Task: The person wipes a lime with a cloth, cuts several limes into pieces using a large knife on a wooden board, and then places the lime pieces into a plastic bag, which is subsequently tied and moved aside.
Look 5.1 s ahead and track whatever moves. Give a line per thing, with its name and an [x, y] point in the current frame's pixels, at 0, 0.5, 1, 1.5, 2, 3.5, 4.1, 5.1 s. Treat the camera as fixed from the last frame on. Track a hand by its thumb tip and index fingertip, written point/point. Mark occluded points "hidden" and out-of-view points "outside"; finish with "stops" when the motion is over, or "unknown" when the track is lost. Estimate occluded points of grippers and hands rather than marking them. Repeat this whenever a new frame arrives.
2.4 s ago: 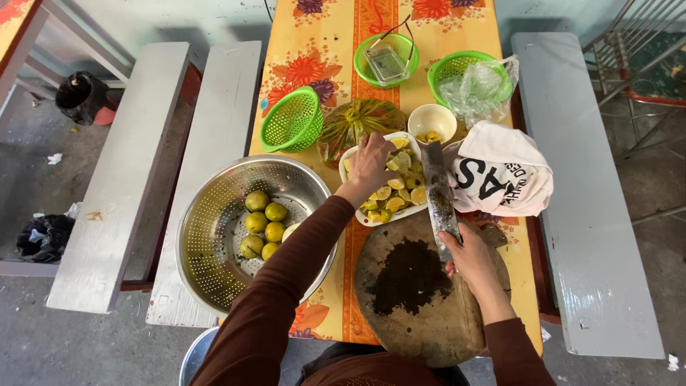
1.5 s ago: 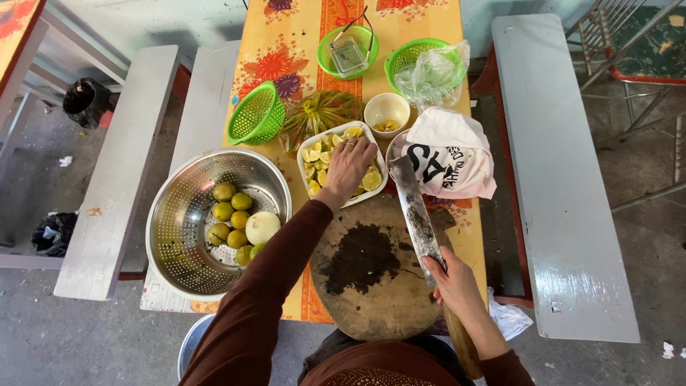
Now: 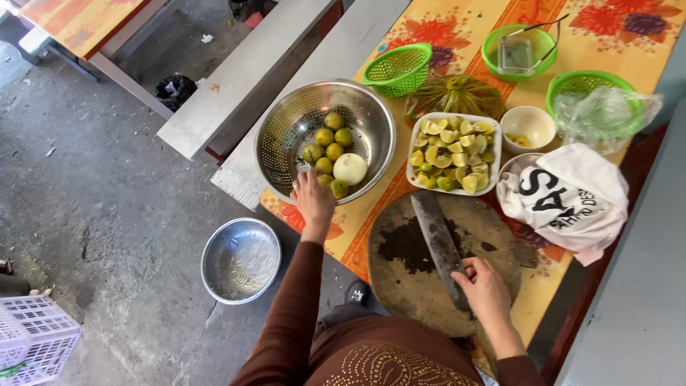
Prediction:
white cloth with black lettering: [568, 198] [568, 198] [568, 198] [568, 198] [611, 213] [589, 241] [584, 242] [557, 221]
yellow-green lime: [325, 180] [328, 185] [325, 185] [309, 165] [560, 222] [582, 232] hidden [404, 234]
left hand: [323, 189]/[320, 173] [325, 188]/[317, 176] [323, 189]/[317, 174] [317, 171]/[302, 157] [562, 215]/[566, 209] [577, 231]/[574, 227] [565, 219]/[566, 228] [415, 253]/[406, 216]
right hand: [455, 274]/[463, 271] [456, 272]/[465, 267] [460, 271]/[469, 269] [588, 220]/[642, 224] [612, 225]/[628, 210] [681, 229]/[654, 205] [592, 219]/[600, 207] [469, 281]/[491, 279]

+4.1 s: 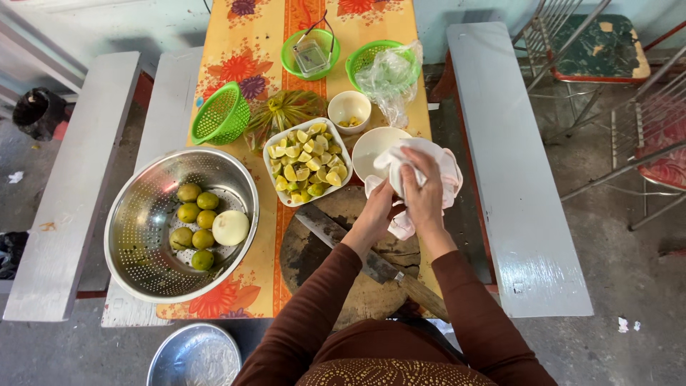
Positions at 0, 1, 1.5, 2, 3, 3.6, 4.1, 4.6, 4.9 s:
large knife with wooden handle: [376, 265] [373, 261] [371, 265] [357, 283] [344, 281] [337, 261] [343, 283] [331, 270] [343, 265]
white cloth with black lettering: [420, 177] [404, 168] stops
yellow-green lime: hidden [300, 255] [308, 266] [311, 261] [310, 259] [306, 263] [307, 263] [308, 265] [306, 270]
left hand: [396, 169]/[406, 173] [315, 267]/[292, 240] [319, 278]/[298, 258] [312, 264]/[303, 256] [311, 261]/[301, 257] [299, 268]/[297, 258] [302, 274]/[296, 259] [303, 275]/[297, 263] [316, 280]/[302, 258]
right hand: [402, 163]/[403, 151] [372, 258]/[387, 244] [380, 291]/[386, 283] [357, 305]/[361, 304] [367, 305]/[352, 300] [341, 281]/[342, 273] [350, 307]/[352, 305] [344, 295]/[338, 287] [340, 290]/[348, 275]

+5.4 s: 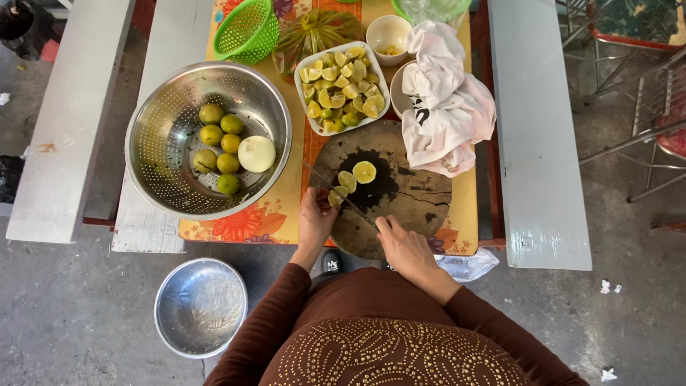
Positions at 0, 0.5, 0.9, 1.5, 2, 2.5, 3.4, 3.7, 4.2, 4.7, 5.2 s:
large knife with wooden handle: [364, 218] [350, 204] [365, 185] [365, 178] [349, 182] [353, 180] [370, 197] [369, 195] [355, 183] [394, 188] [395, 196]
yellow-green lime: [340, 193] [342, 191] [345, 183] [349, 180] [339, 182] [345, 182] [340, 178] [341, 176] [343, 178] [363, 173] [365, 172]
left hand: [337, 207]/[326, 196] [336, 211]/[328, 197] [360, 199]/[338, 171] [359, 194]/[343, 170] [344, 197]/[330, 173] [353, 196]/[340, 173] [338, 188]/[331, 176] [337, 188]/[330, 176] [345, 196]/[334, 181] [370, 187]/[356, 164] [371, 188]/[352, 168]
right hand: [381, 233]/[381, 231] [368, 220]/[363, 214] [372, 205]/[377, 198] [373, 200]/[377, 194] [354, 202]/[358, 184] [358, 196]/[365, 184] [381, 212]/[383, 209] [381, 210]/[381, 206] [367, 199]/[367, 195] [408, 210]/[412, 208] [411, 218]/[413, 219]

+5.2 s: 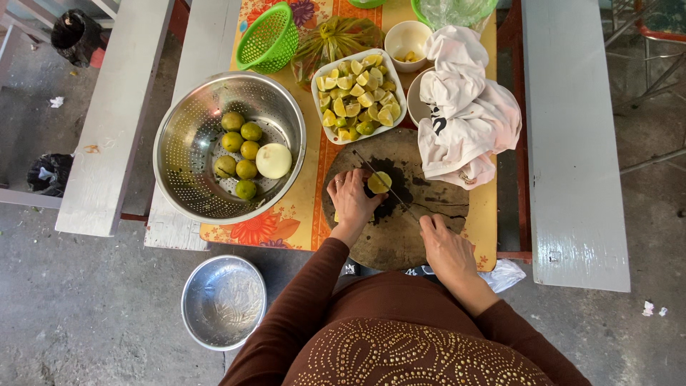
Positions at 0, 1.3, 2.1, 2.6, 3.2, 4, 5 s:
large knife with wooden handle: [408, 209] [404, 215] [435, 218] [418, 227] [405, 144] [398, 132] [410, 219]
yellow-green lime: [378, 182] [372, 191] [366, 196] [376, 186] [359, 96] hidden hidden
left hand: [384, 198]/[366, 178] [373, 202]/[360, 189] [372, 235]/[335, 185] [390, 207]/[368, 165] [361, 116]/[351, 78] [364, 105]/[357, 100] [366, 108]/[363, 104]
right hand: [424, 232]/[426, 233] [417, 236]/[420, 236] [427, 234]/[445, 221] [417, 244]/[431, 224] [395, 155]/[414, 143] [391, 138]/[408, 127] [409, 221]/[418, 211]

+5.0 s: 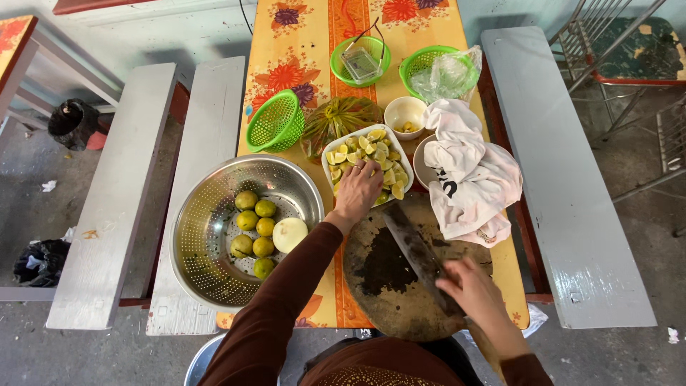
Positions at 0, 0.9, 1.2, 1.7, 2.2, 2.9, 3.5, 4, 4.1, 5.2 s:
white square dish of lime wedges: [367, 165] [367, 165] [367, 165] [367, 165] [367, 165] [367, 165] [361, 164] [360, 168] [359, 169] [417, 224]
clear plastic bag: [446, 76] [446, 76] [445, 68] [446, 54] [465, 75] [424, 222] [340, 264] [319, 235] [315, 228] [376, 123]
left hand: [382, 180]/[378, 176] [384, 187]/[377, 185] [389, 184]/[381, 181] [408, 167]/[397, 161] [442, 90]/[426, 80] [324, 223]/[351, 180] [282, 334]/[261, 291] [285, 312]/[254, 274] [284, 304]/[247, 267] [341, 166]/[378, 145]
right hand: [438, 285]/[444, 273] [452, 105]/[458, 104] [473, 65]/[470, 60] [472, 70]/[473, 61] [461, 65]/[462, 23] [505, 252]/[460, 196] [407, 143]/[397, 143] [390, 154]/[389, 148] [389, 154]/[390, 151] [473, 219]/[474, 210]

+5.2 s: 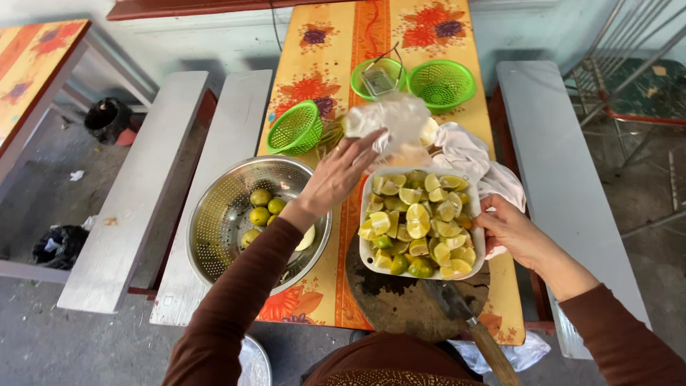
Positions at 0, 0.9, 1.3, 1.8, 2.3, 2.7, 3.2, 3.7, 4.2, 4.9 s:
white square dish of lime wedges: [421, 223] [420, 207] [408, 222] [394, 243] [391, 243] [394, 244] [394, 249] [387, 254] stops
clear plastic bag: [388, 123] [399, 211] [393, 218] [388, 224] [388, 227] [394, 244] [393, 249] [385, 255] [381, 258] [385, 261]
left hand: [354, 161]/[389, 142] [422, 317]/[424, 301] [331, 210]/[376, 203] [335, 212]/[375, 210] [325, 227]/[356, 228] [346, 207]/[373, 213] [346, 212]/[364, 220] [358, 278]/[337, 258] [380, 313]/[383, 304] [365, 289]/[338, 285]
right hand: [475, 222]/[477, 214] [462, 235]/[472, 233] [444, 254]/[453, 252] [448, 265]/[448, 273] [457, 256]/[454, 248] [451, 241]/[440, 231] [430, 262]/[434, 256] [429, 288]/[452, 266] [413, 297]/[410, 279] [416, 338]/[383, 333]

